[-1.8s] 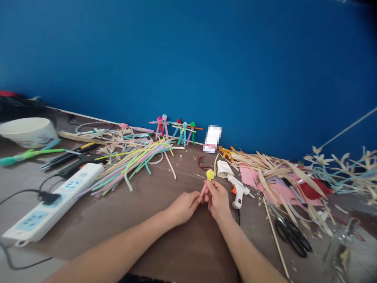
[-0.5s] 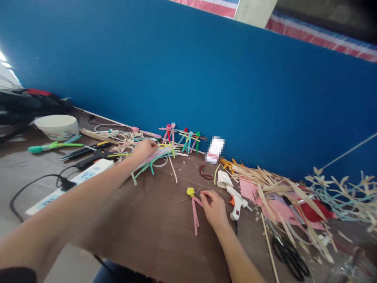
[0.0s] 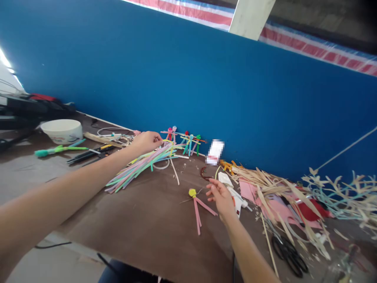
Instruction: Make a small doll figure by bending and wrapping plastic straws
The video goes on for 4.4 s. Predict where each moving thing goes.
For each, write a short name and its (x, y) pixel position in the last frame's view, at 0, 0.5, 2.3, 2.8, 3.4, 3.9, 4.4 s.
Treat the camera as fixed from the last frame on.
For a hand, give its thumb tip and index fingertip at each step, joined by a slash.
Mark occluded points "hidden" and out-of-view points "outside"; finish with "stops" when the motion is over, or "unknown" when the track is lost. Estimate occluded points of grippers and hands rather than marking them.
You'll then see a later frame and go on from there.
pink straw doll with yellow head: (195, 199) (195, 199) (195, 199) (196, 200) (201, 208) (209, 216) (206, 219)
long yellow straw: hidden (169, 150) outside outside (249, 275) (235, 281) (233, 281)
left hand: (162, 142)/(160, 143) (164, 158)/(162, 161) (153, 218)/(152, 214) (193, 199)/(196, 191) (202, 212)/(197, 203) (208, 216)/(207, 215) (207, 222)/(206, 216)
right hand: (211, 186)/(209, 181) (169, 160)/(164, 154) (337, 277)/(323, 255) (239, 257)/(237, 271) (232, 229)/(229, 230) (214, 222)/(211, 219) (207, 219)/(205, 223)

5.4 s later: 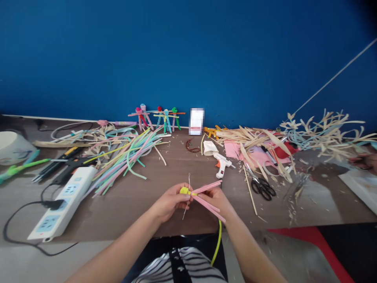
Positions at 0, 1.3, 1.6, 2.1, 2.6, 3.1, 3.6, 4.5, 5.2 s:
pink straw doll with yellow head: (193, 194) (191, 199) (192, 199) (191, 200) (192, 200) (190, 205) (189, 205) (186, 193) (188, 195)
long yellow straw: (220, 226) (220, 230) (219, 230) (220, 231) (219, 230) (220, 221) (220, 217) (214, 242) (200, 199)
left hand: (192, 198)/(191, 193) (191, 201)/(189, 200) (190, 203)/(188, 201) (189, 202)/(187, 203) (189, 202)/(189, 196) (186, 207)/(189, 199) (185, 204)/(187, 199) (184, 197)/(183, 192) (188, 198)/(184, 192)
right hand: (197, 195)/(195, 194) (194, 201)/(196, 201) (193, 200)/(197, 201) (192, 201)/(196, 203) (192, 201)/(192, 202) (195, 206)/(196, 208) (190, 203)/(195, 204) (194, 205)/(185, 197) (198, 206)/(189, 199)

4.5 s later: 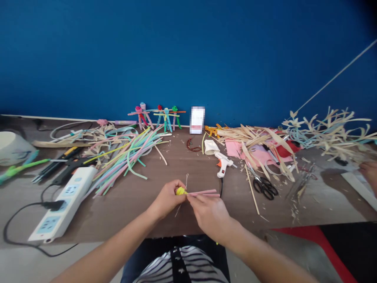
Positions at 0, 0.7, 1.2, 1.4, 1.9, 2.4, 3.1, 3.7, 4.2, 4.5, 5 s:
long yellow straw: (217, 242) (202, 199) (205, 199) (206, 198) (226, 232) (229, 215) (232, 194) (237, 207) (206, 168) (194, 160) (194, 158)
left hand: (186, 197)/(185, 192) (190, 199)/(186, 193) (191, 195)/(186, 190) (190, 197)/(186, 192) (189, 197)/(184, 190) (191, 201)/(186, 195) (189, 197)/(185, 190) (187, 189)/(182, 187) (186, 193)/(182, 189) (186, 189)/(182, 186) (187, 189)/(181, 187)
right hand: (196, 205)/(186, 197) (200, 206)/(190, 199) (198, 207)/(189, 196) (202, 202)/(189, 195) (192, 198)/(188, 196) (190, 201)/(194, 204) (192, 198)/(190, 198) (199, 196)/(196, 198) (210, 169)/(210, 161) (200, 185)/(198, 183) (190, 186)/(190, 187)

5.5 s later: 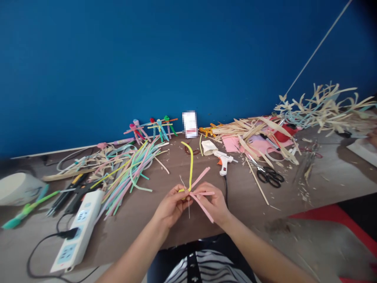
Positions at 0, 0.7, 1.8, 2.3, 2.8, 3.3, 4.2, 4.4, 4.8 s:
pink straw doll with yellow head: (192, 194) (186, 194) (192, 210) (191, 209) (190, 208) (189, 208) (191, 207) (190, 203) (188, 198)
long yellow straw: (192, 161) (228, 162) (230, 175) (236, 195) (237, 199) (231, 204) (225, 190) (227, 192) (232, 209)
left hand: (190, 192)/(184, 192) (187, 194)/(182, 193) (191, 212)/(189, 208) (187, 210)/(188, 207) (188, 210)/(187, 206) (189, 210)/(186, 206) (191, 209)/(188, 203) (191, 205)/(187, 199) (189, 196)/(185, 188)
right hand: (197, 195)/(192, 197) (204, 190)/(204, 193) (200, 203)/(199, 205) (195, 207)/(195, 206) (195, 207)/(197, 208) (194, 207)/(191, 207) (195, 209)/(201, 212) (195, 206)/(199, 209) (197, 207)/(190, 199)

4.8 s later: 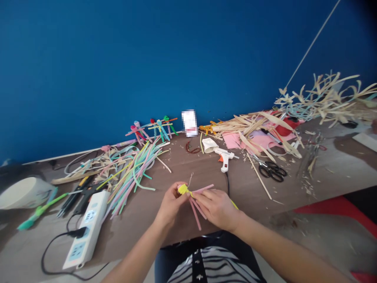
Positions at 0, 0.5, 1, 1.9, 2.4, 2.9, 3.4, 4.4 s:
pink straw doll with yellow head: (190, 195) (188, 194) (189, 191) (186, 191) (187, 191) (183, 190) (185, 190) (186, 188)
long yellow straw: (234, 204) (198, 199) (228, 200) (225, 202) (224, 204) (220, 201) (223, 193) (224, 183)
white hot glue gun: (224, 157) (224, 157) (225, 156) (214, 175) (213, 176) (230, 160) (224, 156) (224, 156)
left hand: (190, 193)/(186, 186) (190, 191)/(184, 183) (189, 188)/(184, 179) (187, 190)/(180, 177) (187, 190)/(180, 177) (183, 188)/(178, 178) (186, 189)/(182, 182) (187, 185)/(181, 182)
right hand: (199, 204)/(192, 196) (206, 198)/(199, 195) (225, 164)/(230, 162) (225, 187)/(220, 176) (225, 188)/(219, 177) (232, 168)/(232, 165) (213, 170)/(210, 166) (197, 188)/(193, 187)

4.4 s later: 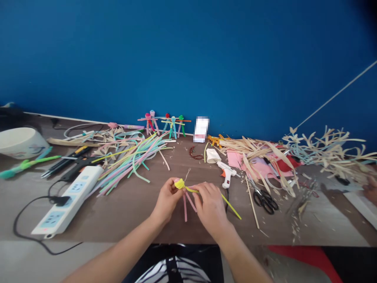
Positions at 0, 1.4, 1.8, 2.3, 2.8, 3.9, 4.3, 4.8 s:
pink straw doll with yellow head: (184, 190) (184, 191) (187, 191) (187, 194) (186, 198) (186, 197) stops
long yellow straw: (223, 197) (210, 224) (208, 224) (214, 235) (218, 234) (256, 253) (243, 233) (198, 201)
left hand: (186, 188)/(181, 183) (185, 191)/(183, 182) (187, 189)/(186, 186) (189, 193)/(189, 195) (190, 197)/(190, 199) (190, 196)/(188, 199) (188, 195)/(186, 197) (188, 192)/(188, 194)
right hand: (196, 194)/(191, 192) (191, 198)/(188, 192) (189, 197)/(190, 192) (192, 195)/(191, 201) (194, 199)/(192, 201) (191, 202)/(186, 205) (193, 210)/(187, 199) (195, 200)/(188, 199)

